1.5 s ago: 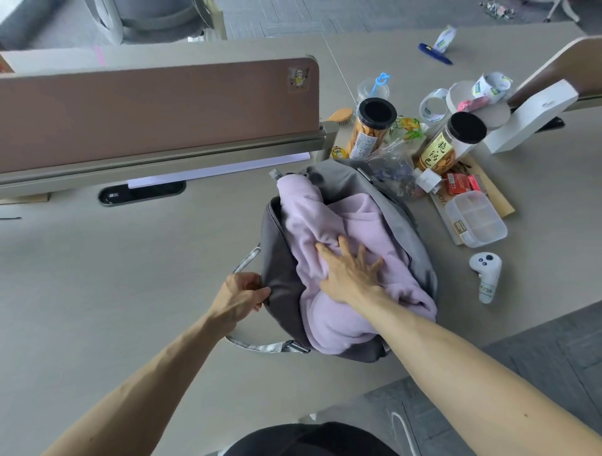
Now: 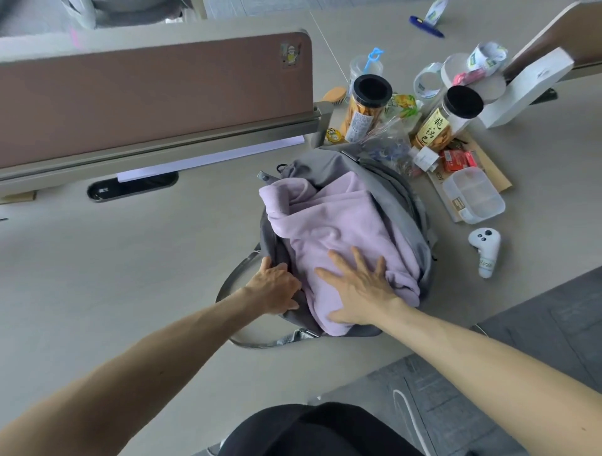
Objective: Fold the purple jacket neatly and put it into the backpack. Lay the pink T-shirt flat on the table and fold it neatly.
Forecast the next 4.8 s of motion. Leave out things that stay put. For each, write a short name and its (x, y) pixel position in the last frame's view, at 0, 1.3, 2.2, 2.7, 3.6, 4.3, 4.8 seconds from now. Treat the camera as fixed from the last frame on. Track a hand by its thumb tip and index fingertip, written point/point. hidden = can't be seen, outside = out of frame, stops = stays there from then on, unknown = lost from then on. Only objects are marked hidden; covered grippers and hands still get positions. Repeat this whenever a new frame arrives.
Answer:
purple jacket: (339, 246) (338, 245) (340, 234) (344, 239) (343, 238) (372, 258) (430, 289)
gray backpack: (346, 243) (344, 252) (341, 229) (355, 217) (352, 237) (374, 250) (449, 293)
left hand: (297, 300)/(292, 291) (319, 261)/(307, 240) (339, 221)/(314, 184) (350, 227)/(334, 190) (379, 273)/(377, 236) (378, 237)/(369, 195) (508, 88)/outside
right hand: (331, 313)/(317, 267) (386, 251)/(384, 212) (372, 174)/(355, 150) (377, 159)/(362, 151) (429, 256)/(439, 265) (429, 230)/(428, 227) (575, 64)/outside

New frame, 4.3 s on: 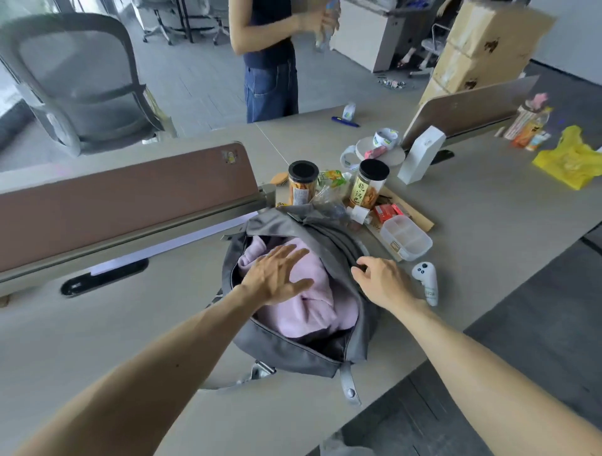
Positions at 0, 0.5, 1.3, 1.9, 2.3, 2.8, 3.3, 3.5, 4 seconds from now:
left hand: (312, 279)/(304, 248) (317, 169)/(268, 118) unknown
right hand: (353, 267)/(356, 266) (370, 149)/(369, 114) unknown

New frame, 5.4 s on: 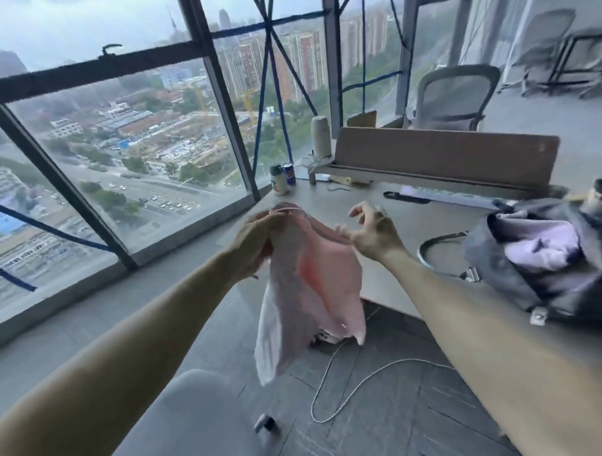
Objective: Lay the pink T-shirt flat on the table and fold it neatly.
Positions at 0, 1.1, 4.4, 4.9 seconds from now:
pink T-shirt: (309, 287) (354, 232) (356, 212) (358, 231)
left hand: (291, 218)/(298, 217) (344, 229)/(340, 217) unknown
right hand: (336, 226)/(349, 218) (346, 160)/(352, 175) (408, 163)/(411, 169) (405, 192)/(412, 185)

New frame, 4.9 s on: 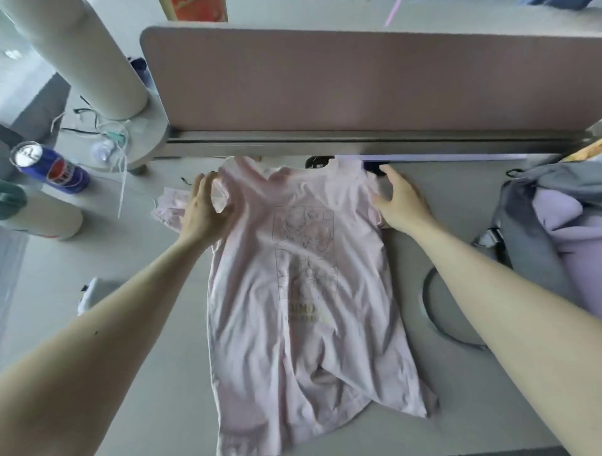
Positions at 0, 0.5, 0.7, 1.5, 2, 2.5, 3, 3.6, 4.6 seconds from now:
pink T-shirt: (303, 291) (304, 296) (308, 298) (324, 401) (322, 367) (320, 345) (329, 326) (339, 322) (353, 324)
left hand: (232, 206)/(215, 177) (248, 331)/(215, 315) (249, 397)/(222, 381) outside (224, 445)/outside (339, 271)/(329, 252) (386, 226)/(384, 224) (413, 245)/(429, 221) (471, 220)/(464, 217)
right hand: (376, 195)/(382, 167) (382, 319)/(401, 300) (396, 369)/(406, 364) outside (440, 410)/(445, 419) (420, 258)/(427, 251) (441, 262)/(441, 265) (504, 250)/(500, 256) (506, 247)/(531, 267)

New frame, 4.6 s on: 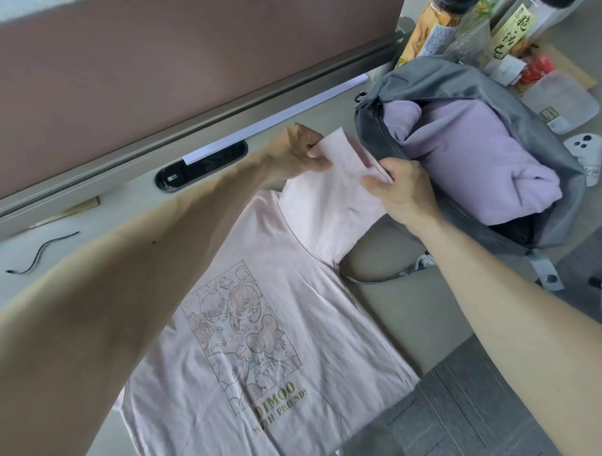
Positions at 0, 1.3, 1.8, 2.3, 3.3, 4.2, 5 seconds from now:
pink T-shirt: (259, 334) (242, 368) (233, 359) (217, 366) (187, 389) (250, 351) (248, 347)
left hand: (326, 168)/(318, 169) (92, 349)/(78, 339) (45, 383)/(12, 389) (22, 446)/(10, 442) (38, 426)/(32, 443) (154, 328)/(125, 298) (180, 435)/(140, 410)
right hand: (366, 180)/(391, 188) (210, 317)/(200, 291) (124, 349)/(104, 334) (60, 358)/(56, 343) (13, 340)/(5, 341) (184, 334)/(169, 301) (282, 368)/(272, 330)

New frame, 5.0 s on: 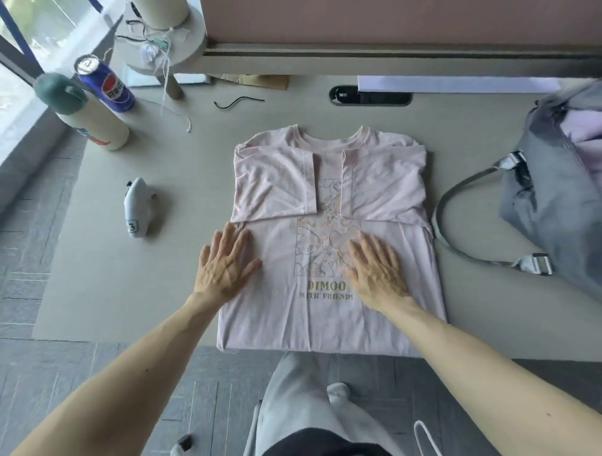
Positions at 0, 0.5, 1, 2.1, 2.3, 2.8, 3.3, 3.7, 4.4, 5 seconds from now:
pink T-shirt: (329, 240) (332, 246) (331, 249) (350, 342) (349, 312) (335, 225) (333, 204) (329, 208) (330, 207) (306, 228)
left hand: (258, 260)/(242, 229) (242, 342)/(217, 336) (247, 355)/(243, 352) (198, 343)/(202, 344) (195, 299)/(201, 302) (212, 180)/(217, 179) (237, 144)/(236, 145) (274, 180)/(266, 156) (252, 240)/(236, 233) (228, 280)/(222, 266)
right hand: (350, 265)/(354, 239) (427, 347)/(447, 332) (417, 355)/(439, 342) (513, 342)/(521, 343) (517, 298)/(525, 301) (459, 167)/(464, 166) (431, 137)/(435, 132) (384, 182)/(392, 168) (367, 219)/(377, 195) (337, 238)/(340, 211)

